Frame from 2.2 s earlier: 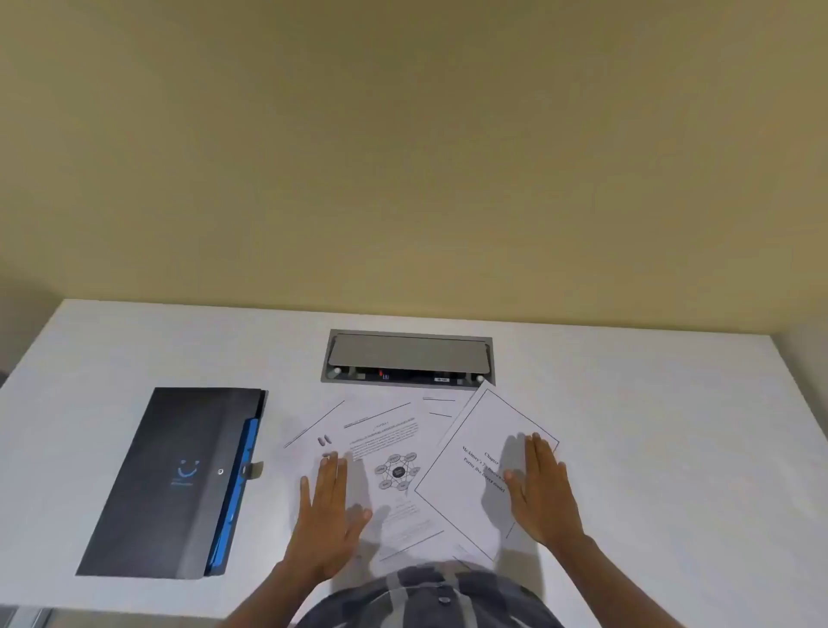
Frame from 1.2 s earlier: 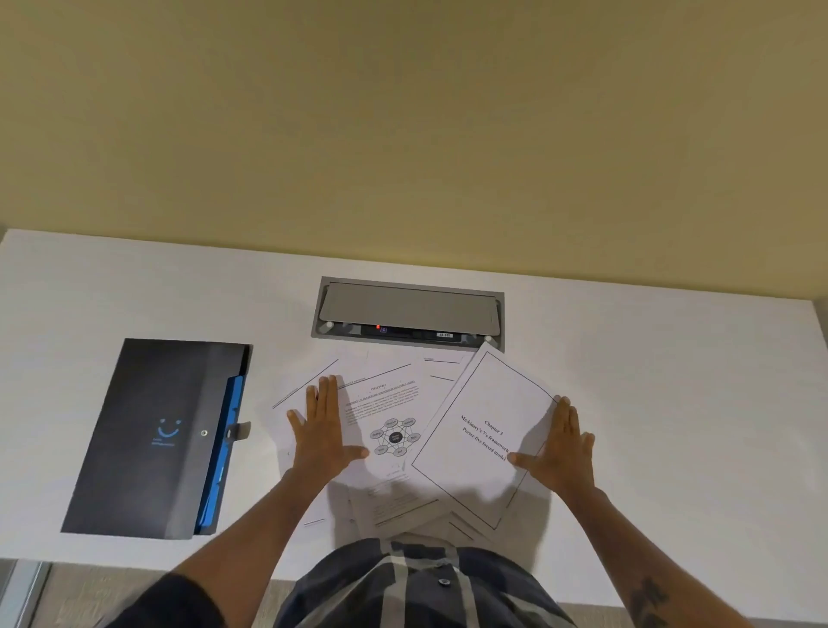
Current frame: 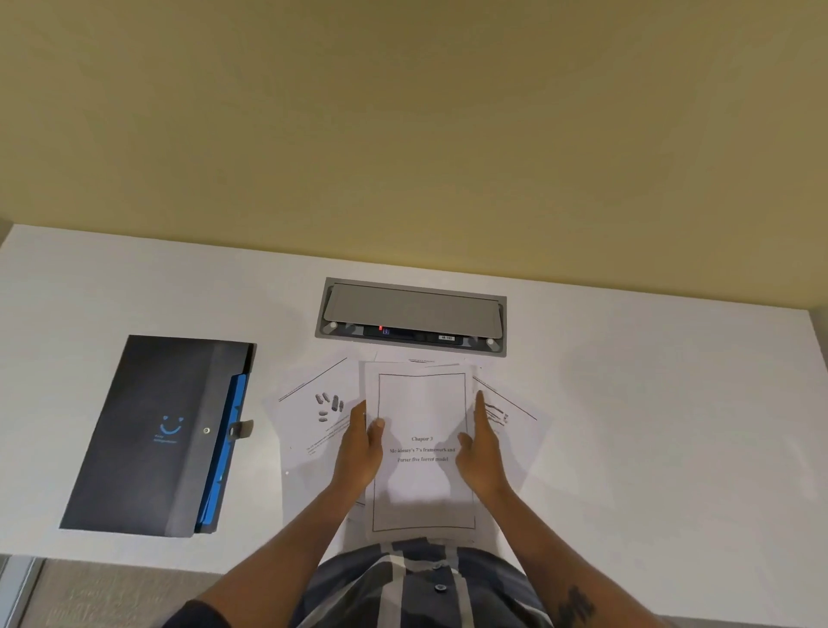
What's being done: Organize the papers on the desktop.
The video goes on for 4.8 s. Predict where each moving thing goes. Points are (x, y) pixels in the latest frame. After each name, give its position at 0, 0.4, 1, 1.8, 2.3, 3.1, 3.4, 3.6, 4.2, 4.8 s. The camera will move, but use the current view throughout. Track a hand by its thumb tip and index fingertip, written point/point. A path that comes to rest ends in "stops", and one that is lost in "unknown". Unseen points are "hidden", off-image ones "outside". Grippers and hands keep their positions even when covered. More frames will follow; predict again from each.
paper stack with bordered chapter title page: (420, 452) (404, 460) (382, 460) (380, 463) (404, 509) (327, 525) (324, 520) (325, 517) (321, 514) (324, 506)
sheet with radial ring graphic: (502, 447) (478, 447) (478, 453) (537, 460) hidden hidden hidden hidden hidden hidden
left hand: (382, 420)/(371, 403) (366, 449)/(357, 431) (343, 462)/(331, 447) (333, 460)/(329, 443) (356, 491)/(358, 474) (273, 553)/(268, 541) (272, 547)/(267, 538) (272, 543)/(264, 532) (267, 541)/(260, 529) (269, 527)/(263, 514)
right hand: (460, 438)/(480, 393) (488, 446)/(540, 406) (496, 476)/(539, 433) (591, 435)/(612, 461) (467, 465)/(443, 462) (425, 457)/(473, 382) (424, 458)/(470, 382) (428, 458)/(472, 389) (433, 438)/(475, 374) (452, 415)/(452, 408)

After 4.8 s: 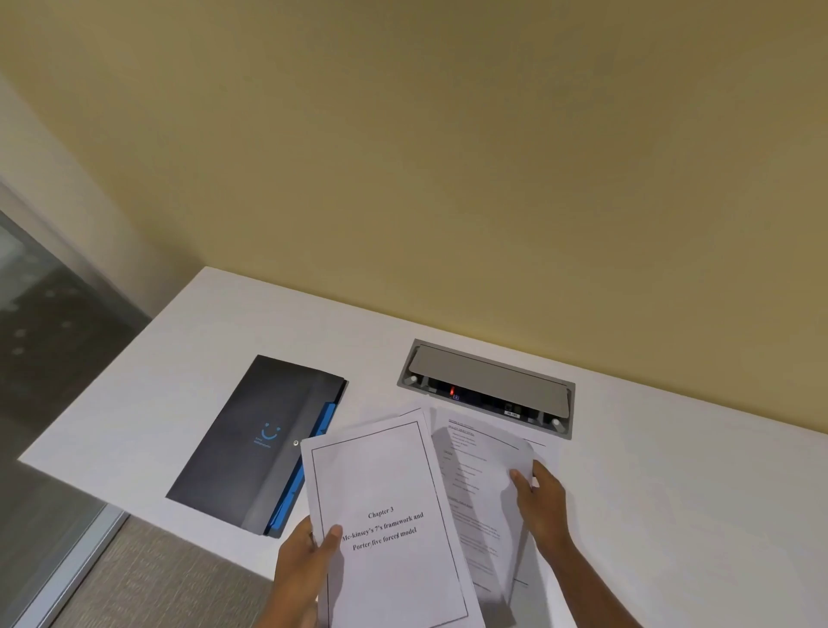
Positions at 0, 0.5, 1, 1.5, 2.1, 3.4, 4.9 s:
paper stack with bordered chapter title page: (384, 530) (414, 510) (428, 524) (393, 539) (396, 524) (377, 542) (303, 502)
sheet with headings and text lists: (479, 505) (503, 513) hidden hidden hidden hidden hidden
sheet with dark oval graphics: (393, 444) (393, 444) (393, 444) (393, 444) (393, 444) (393, 444) (377, 472)
left hand: (339, 529)/(335, 518) (369, 503)/(370, 493) (381, 522)/(381, 510) (348, 542)/(341, 532) (349, 528)/(348, 516) (327, 543)/(326, 528) (252, 509)/(255, 496)
right hand: (514, 475)/(514, 469) (510, 449)/(502, 448) (486, 443)/(467, 458) (517, 498)/(559, 439) (541, 502)/(551, 491) (449, 471)/(430, 494) (445, 511)/(444, 508)

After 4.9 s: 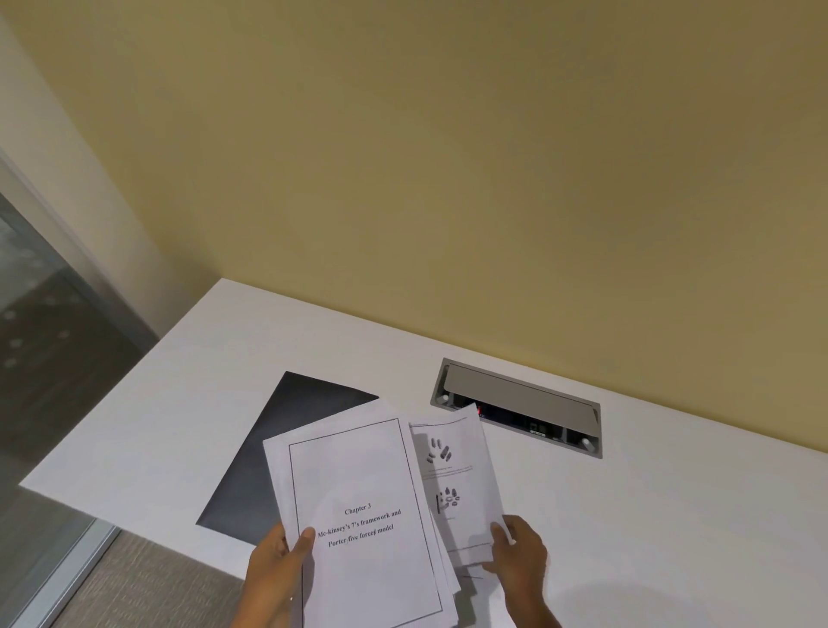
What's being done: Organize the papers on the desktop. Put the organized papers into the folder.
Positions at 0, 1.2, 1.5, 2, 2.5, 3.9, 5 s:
paper stack with bordered chapter title page: (361, 526) (363, 533) (352, 543) (355, 531) (385, 512) (565, 482) (549, 517)
sheet with text paragraphs: (474, 574) (474, 574) (474, 574) (447, 501) (485, 498) hidden hidden
left hand: (310, 534)/(311, 520) (320, 542)/(317, 522) (305, 553)/(304, 539) (308, 544)/(306, 533) (339, 518)/(338, 526) (511, 474)/(518, 451) (496, 506)/(504, 488)
right hand: (498, 532)/(495, 529) (456, 486)/(466, 462) (455, 483)/(478, 422) (459, 499)/(480, 444) (511, 483)/(507, 481) (608, 500)/(611, 480) (575, 537)/(578, 523)

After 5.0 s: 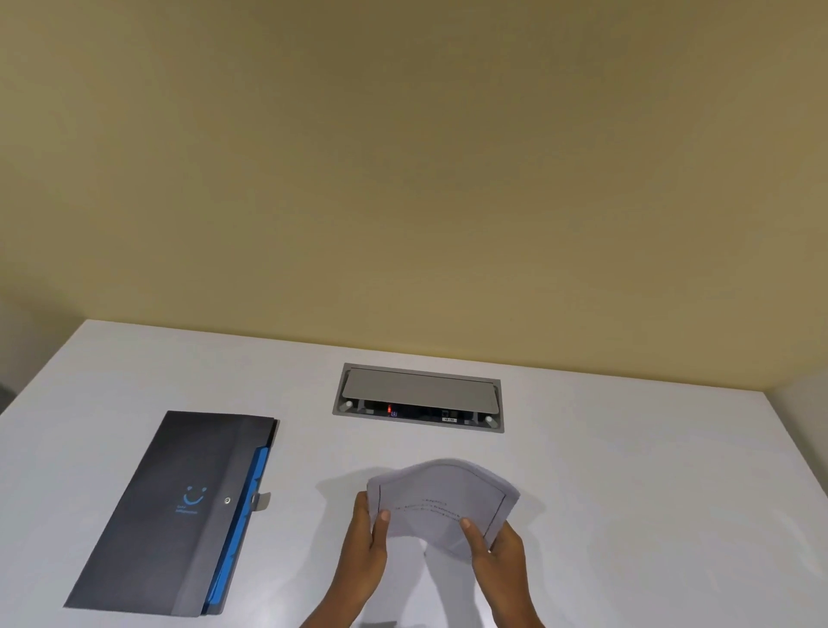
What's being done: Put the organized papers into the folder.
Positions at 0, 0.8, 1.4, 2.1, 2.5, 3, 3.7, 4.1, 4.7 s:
black and blue folder with smiley: (181, 506) (185, 510) (186, 504) (293, 495) (372, 500) (376, 491) (387, 490) (389, 496) (392, 519)
paper stack with bordered chapter title page: (437, 508) (457, 562) (460, 571) (512, 515) (491, 489) (439, 502) (409, 496) (414, 500) hidden
left hand: (384, 509)/(388, 490) (236, 561)/(202, 534) (214, 558)/(201, 517) (272, 532)/(281, 481) (374, 545)/(376, 506) (396, 544)/(387, 509) (394, 528)/(385, 497) (401, 527)/(392, 493) (437, 545)/(435, 505)
right hand: (465, 521)/(467, 506) (490, 564)/(493, 567) (494, 580)/(491, 578) (550, 528)/(549, 524) (523, 491)/(526, 495) (456, 479)/(458, 474) (404, 500)/(413, 481) (420, 506)/(423, 500) (458, 511)/(462, 513)

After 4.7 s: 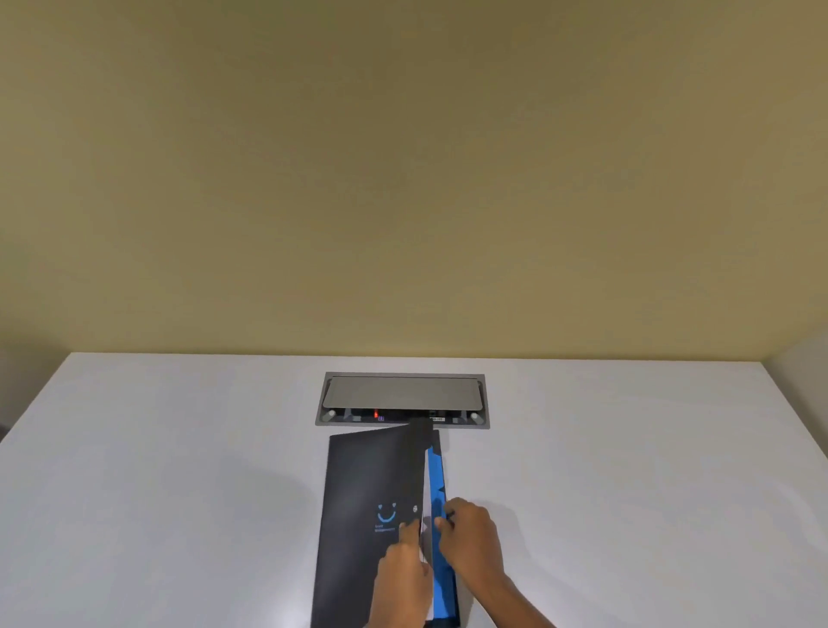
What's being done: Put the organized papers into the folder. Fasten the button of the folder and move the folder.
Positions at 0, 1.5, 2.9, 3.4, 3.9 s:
black and blue folder with smiley: (382, 524) (370, 527) (279, 534) (240, 459) (250, 415)
left hand: (417, 551)/(415, 510) (388, 577)/(375, 522) (200, 574)/(214, 570) (177, 481)/(190, 483) (196, 423)/(208, 428)
right hand: (438, 514)/(443, 516) (416, 511)/(420, 501) (348, 523)/(337, 526) (289, 461)/(291, 454) (282, 431)/(291, 422)

